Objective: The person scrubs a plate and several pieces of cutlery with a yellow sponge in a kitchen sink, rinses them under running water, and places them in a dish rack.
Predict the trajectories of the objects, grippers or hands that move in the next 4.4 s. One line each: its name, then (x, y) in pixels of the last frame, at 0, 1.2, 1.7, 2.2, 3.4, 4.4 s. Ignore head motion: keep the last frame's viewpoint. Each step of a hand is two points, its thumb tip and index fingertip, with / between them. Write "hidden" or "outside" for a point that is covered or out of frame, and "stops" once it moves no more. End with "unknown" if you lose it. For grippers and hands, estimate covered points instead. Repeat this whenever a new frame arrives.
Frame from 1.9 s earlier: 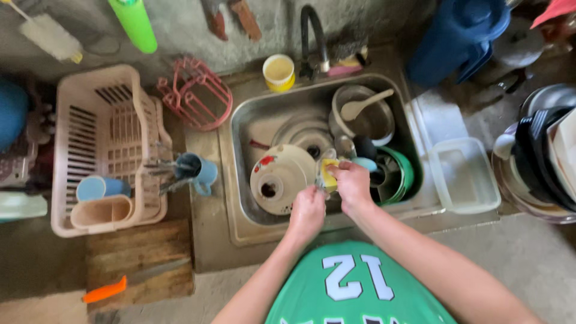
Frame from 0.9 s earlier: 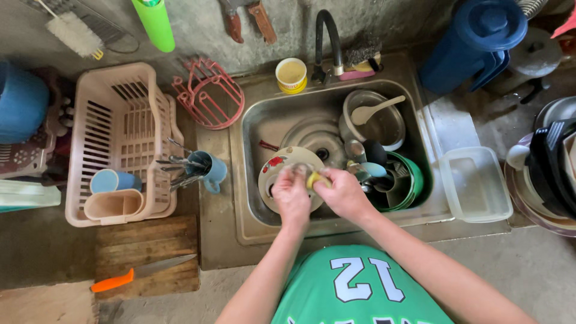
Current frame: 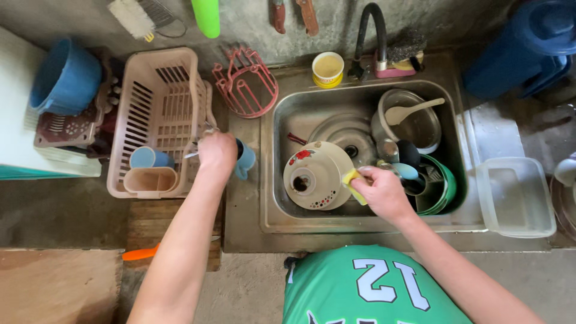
yellow sponge: (355, 185) (443, 188) (356, 165) (368, 163) (372, 184) (342, 178)
metal spoon: hidden (365, 172) (360, 184) (358, 178) (356, 192) (346, 186)
left hand: (225, 142)/(224, 144) (358, 172)/(357, 173) (343, 150)/(343, 149) (362, 181)/(366, 188) (350, 196)/(346, 198) (333, 160)/(337, 156)
right hand: (355, 183)/(355, 177) (445, 184)/(443, 178) (357, 159)/(354, 154) (370, 152)/(367, 154) (376, 186)/(369, 182) (348, 184)/(351, 186)

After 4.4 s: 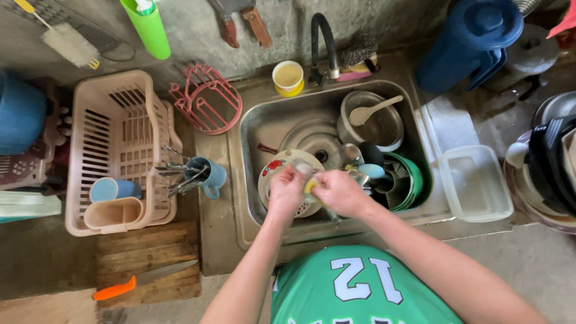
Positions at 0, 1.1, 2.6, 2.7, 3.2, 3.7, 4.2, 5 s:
yellow sponge: (311, 186) (349, 181) (401, 180) (397, 178) (355, 156) (340, 165) (364, 143) (338, 189)
metal spoon: (317, 193) (180, 157) hidden hidden hidden hidden hidden hidden
metal spoon: hidden hidden (357, 191) (356, 185) (363, 180) (336, 184) (334, 186) (327, 193)
left hand: (301, 170)/(305, 165) (203, 166)/(200, 166) (354, 191)/(355, 190) (355, 184)/(355, 181) (343, 150)/(340, 145) (339, 183)/(345, 189) (321, 198)/(324, 204) (319, 201)/(318, 203)
right hand: (317, 192)/(322, 193) (347, 175)/(341, 170) (402, 173)/(398, 168) (399, 171)/(394, 165) (355, 152)/(351, 142) (344, 153)/(341, 150) (361, 138)/(359, 134) (347, 194)/(341, 193)

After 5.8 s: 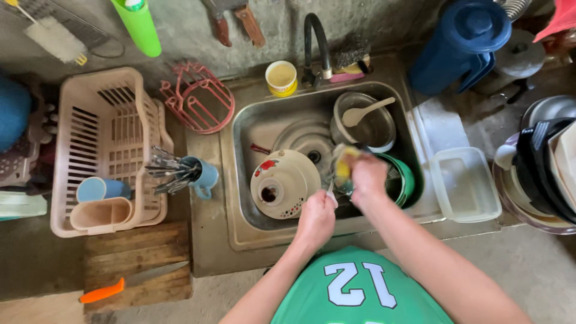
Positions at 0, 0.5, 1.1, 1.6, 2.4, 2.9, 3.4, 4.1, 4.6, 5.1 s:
yellow sponge: (343, 165) (339, 182) (314, 190) (339, 182) (431, 178) (384, 174) (346, 164) (351, 163) (339, 162) (337, 191)
metal spoon: (331, 187) (342, 194) (291, 174) (159, 165) hidden hidden hidden hidden hidden hidden
metal spoon: hidden hidden hidden hidden (357, 186) (350, 167) (338, 182) (341, 182) (325, 187) (319, 195)
left hand: (327, 194)/(332, 202) (313, 180)/(313, 181) (271, 156)/(278, 157) (191, 161)/(189, 161) (362, 191)/(357, 206) (342, 173)/(336, 178) (335, 181)/(340, 179) (338, 190)/(338, 200) (307, 199)/(305, 202) (304, 202)/(305, 195)
right hand: (354, 150)/(354, 153) (333, 176)/(330, 175) (319, 192)/(320, 192) (338, 178)/(335, 173) (431, 172)/(429, 166) (382, 171)/(376, 162) (345, 156)/(345, 157) (353, 157)/(352, 158) (340, 164)/(336, 161) (337, 194)/(336, 192)

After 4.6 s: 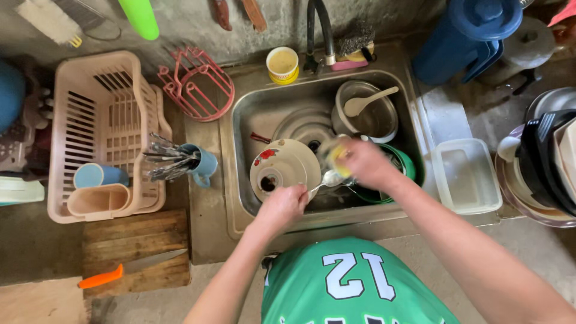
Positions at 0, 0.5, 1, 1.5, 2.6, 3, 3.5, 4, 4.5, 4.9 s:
yellow sponge: (337, 158) (334, 187) (328, 191) (331, 187) (332, 166) (339, 154) (316, 181) (312, 198) (379, 161) (411, 177)
metal spoon: (323, 184) (316, 191) (315, 196) (318, 193) (316, 182) (323, 182) (321, 189) (193, 136) (178, 144) hidden
left hand: (305, 196)/(302, 199) (301, 198)/(302, 192) (306, 202)/(300, 202) (309, 197)/(302, 198) (309, 183)/(310, 189) (318, 192)/(320, 200) (299, 177)/(302, 181) (196, 132)/(197, 135) (203, 142)/(200, 139) (333, 191)/(333, 186)
right hand: (338, 161)/(334, 157) (334, 191)/(333, 189) (331, 195)/(328, 192) (336, 190)/(333, 185) (341, 160)/(338, 157) (347, 142)/(349, 147) (314, 179)/(312, 176) (309, 196)/(305, 193) (379, 156)/(378, 150) (414, 170)/(412, 165)

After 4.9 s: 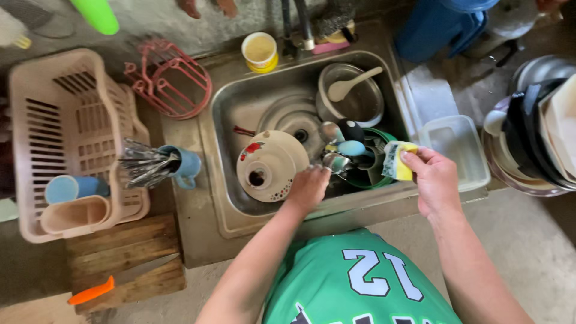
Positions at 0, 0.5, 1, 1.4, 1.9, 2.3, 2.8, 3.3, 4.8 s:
yellow sponge: (400, 161) (382, 163) (319, 152) (320, 161) (344, 129) (327, 166) (338, 152) (307, 169) (382, 147)
metal spoon: (327, 167) (321, 167) (310, 176) (313, 171) (317, 174) (313, 176) (303, 162) (293, 163) hidden
left hand: (323, 180)/(323, 175) (323, 174)/(321, 170) (300, 157)/(296, 149) (312, 177)/(318, 183) (306, 185)/(306, 196) (307, 183)/(300, 188) (295, 182)/(302, 189) (286, 171)/(288, 164) (250, 160)/(245, 156)
right hand: (404, 154)/(401, 149) (383, 158)/(379, 153) (317, 148)/(313, 140) (316, 152)/(318, 152) (342, 127)/(341, 127) (330, 171)/(322, 167) (339, 144)/(336, 142) (304, 169)/(302, 166) (381, 142)/(381, 136)

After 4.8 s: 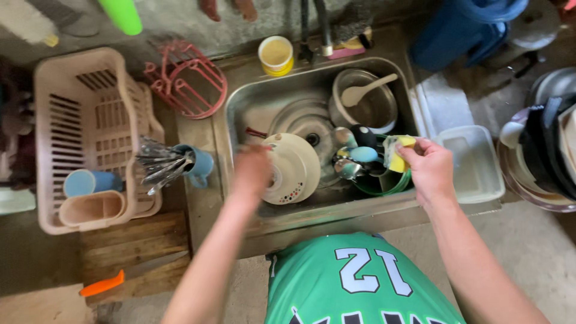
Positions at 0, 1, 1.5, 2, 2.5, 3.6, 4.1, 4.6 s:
yellow sponge: (399, 153) (344, 162) (324, 150) (320, 145) (319, 146) (325, 143) (338, 129) (338, 144)
large metal serving spoon: hidden (329, 142) (314, 143) (314, 167) (315, 169) (318, 166) (319, 159) (317, 160)
left hand: (263, 158)/(258, 154) (318, 129)/(321, 132) (308, 163)/(308, 155) (312, 178)/(318, 187) (313, 177)/(313, 186) (315, 174)/(315, 186) (307, 170)/(314, 187) (309, 174)/(306, 179)
right hand: (398, 148)/(398, 141) (341, 160)/(338, 150) (327, 145)/(326, 138) (330, 162)/(318, 153) (330, 158)/(319, 150) (337, 156)/(329, 147) (346, 140)/(341, 136) (344, 149)/(344, 143)

